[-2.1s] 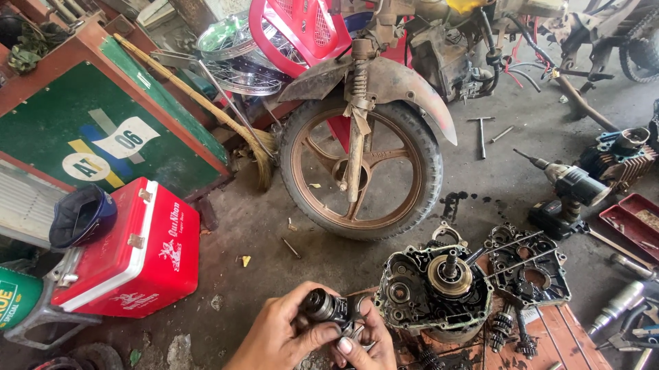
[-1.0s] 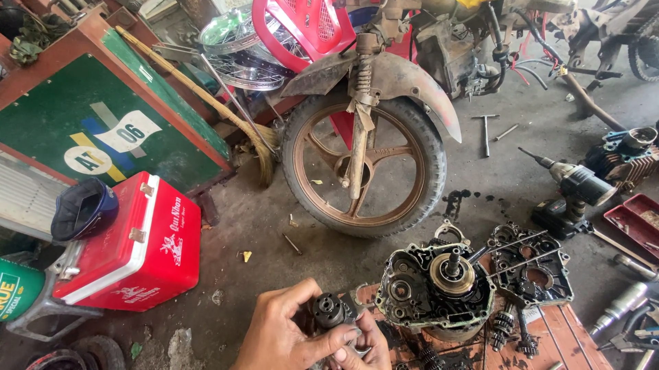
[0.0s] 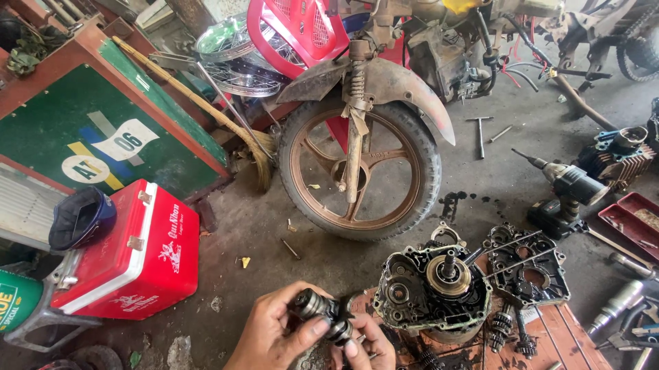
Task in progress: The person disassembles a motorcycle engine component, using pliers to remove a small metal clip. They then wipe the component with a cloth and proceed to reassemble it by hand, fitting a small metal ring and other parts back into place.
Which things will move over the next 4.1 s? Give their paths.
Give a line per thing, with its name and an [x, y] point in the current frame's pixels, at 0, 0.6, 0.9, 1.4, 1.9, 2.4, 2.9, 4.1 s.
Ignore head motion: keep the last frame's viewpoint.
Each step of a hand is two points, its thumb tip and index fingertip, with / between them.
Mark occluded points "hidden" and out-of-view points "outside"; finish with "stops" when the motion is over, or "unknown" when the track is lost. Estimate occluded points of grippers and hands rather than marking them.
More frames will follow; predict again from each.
metal gear shift drum with fork: [322, 313] [321, 312] [325, 313] [328, 315] [335, 312] [343, 320] [339, 326] [329, 328]
loose metal shift fork: hidden [362, 353] [362, 355] [364, 352] [372, 348] [377, 333] [382, 318] [374, 333]
left hand: [323, 322]/[327, 305] [317, 310]/[322, 303] [315, 299]/[319, 310] [316, 292]/[321, 314] [315, 294]/[331, 315] [346, 347]/[331, 315] [335, 349]/[319, 320] [336, 346]/[315, 313]
right hand: [350, 338]/[342, 322] [336, 343]/[350, 322] [337, 347]/[354, 332] [337, 348]/[356, 331] [342, 335]/[359, 318] [365, 311]/[355, 300] [360, 312]/[352, 311] [347, 336]/[340, 311]

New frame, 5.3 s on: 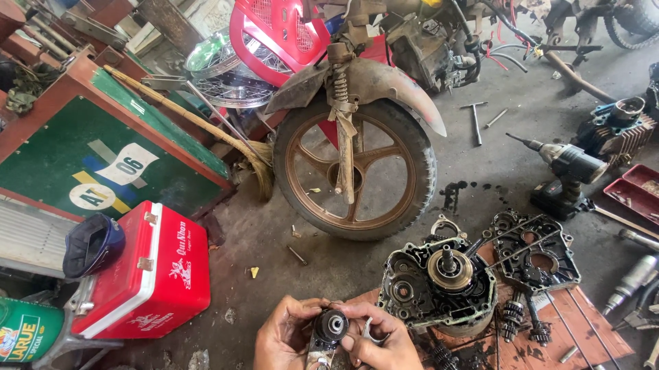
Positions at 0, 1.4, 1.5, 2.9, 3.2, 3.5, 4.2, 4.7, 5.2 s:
metal gear shift drum with fork: [329, 331] [322, 321] [324, 322] [313, 325] [314, 325] [315, 326] [319, 325] [319, 328] [317, 330]
loose metal shift fork: [373, 332] [381, 323] [380, 325] outside outside [356, 369] [361, 366] [361, 365] [353, 353]
left hand: [328, 352]/[313, 316] [327, 349]/[322, 312] [320, 343]/[318, 310] [313, 324]/[310, 328] [316, 325]/[311, 328] [320, 328]/[312, 329] [326, 328]/[315, 330] [325, 333]/[313, 334] [318, 337]/[306, 331]
right hand: [347, 340]/[340, 312] [353, 332]/[352, 311] [350, 338]/[347, 306] [345, 342]/outside [345, 338]/outside [345, 334]/[327, 368] [351, 331]/[336, 367] [352, 333]/[344, 362] [342, 364]/[339, 333]

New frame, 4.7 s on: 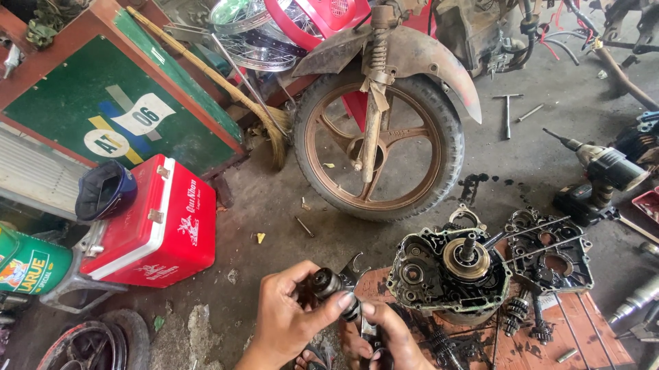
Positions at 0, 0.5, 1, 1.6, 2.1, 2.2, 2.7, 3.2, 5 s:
metal gear shift drum with fork: [335, 294] [332, 295] [332, 293] [350, 294] [332, 298] [330, 295] [331, 304] [329, 298] hidden
loose metal shift fork: [372, 334] [364, 322] [366, 327] [390, 311] [397, 312] [386, 318] [377, 297] [374, 296] hidden
left hand: [344, 299]/[331, 298] [337, 301]/[323, 295] [327, 276]/[326, 294] [345, 312]/[349, 295] [347, 318]/[328, 280] [346, 316]/[328, 277] [345, 320]/[327, 281] [345, 319]/[323, 281] unknown
right hand: [365, 303]/[354, 329] [352, 330]/[351, 301] [349, 330]/[357, 314] [383, 272]/[373, 279] [377, 275]/[366, 284] [371, 286]/[363, 285] [355, 300]/[359, 295] [355, 296]/[358, 299] outside

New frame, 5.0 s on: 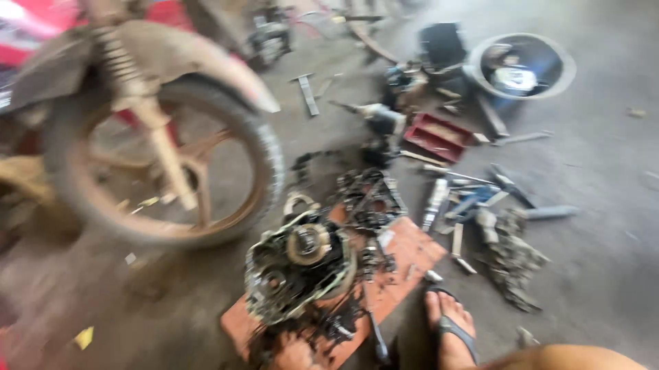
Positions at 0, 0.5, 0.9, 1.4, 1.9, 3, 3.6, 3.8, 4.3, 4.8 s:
metal gear shift drum with fork: hidden hidden hidden [329, 276] [340, 266] [327, 283] [330, 279] [333, 281] [346, 282] [344, 283]
dirty grey cloth rag: [511, 259] [511, 259] [510, 251] [477, 266] [341, 285] [339, 300] [338, 299] [338, 301] [346, 313] [344, 315]
right hand: [474, 256]/[479, 260] [492, 247]/[492, 240] [518, 215]/[532, 202] [489, 240]/[485, 240] [373, 267]/[371, 258] [363, 270]/[367, 265] [366, 269]/[363, 266] [366, 271]/[363, 269] [369, 287]/[364, 283] [366, 291]/[362, 287]

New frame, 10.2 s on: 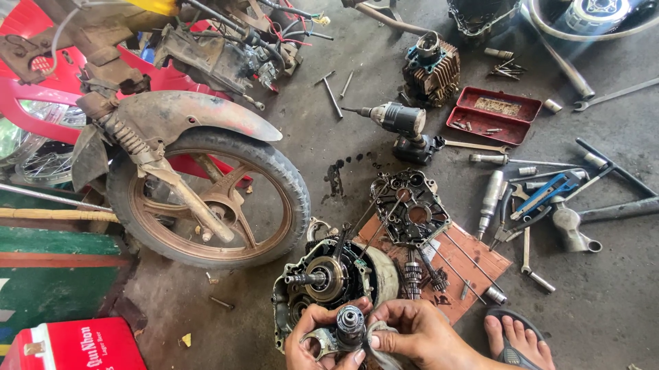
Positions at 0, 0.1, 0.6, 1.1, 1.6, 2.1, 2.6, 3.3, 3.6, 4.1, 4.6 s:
metal gear shift drum with fork: [349, 328] [349, 328] [364, 324] [367, 324] [362, 326] [362, 323] [362, 321] [367, 322] [368, 325] [369, 323] [357, 328]
dirty grey cloth rag: [382, 344] [382, 345] [403, 344] [405, 343] [398, 342] [399, 342] stops
left hand: [359, 344]/[342, 320] [360, 344]/[345, 319] [376, 343]/[357, 318] [380, 338]/[361, 316] [376, 342]/[355, 319] [374, 340]/[355, 319] [373, 340]/[358, 313] [376, 340]/[358, 319] [376, 342]/[357, 320] [376, 343]/[358, 323] [371, 343]/[352, 319]
right hand: [373, 340]/[371, 332] [373, 341]/[372, 332] [389, 332]/[386, 324] [392, 332]/[388, 324] [388, 338]/[387, 326] [387, 336]/[386, 327] [386, 332]/[387, 325] [388, 324]/[389, 324] [390, 324]/[386, 325] [388, 322]/[386, 321] [388, 317]/[377, 317]

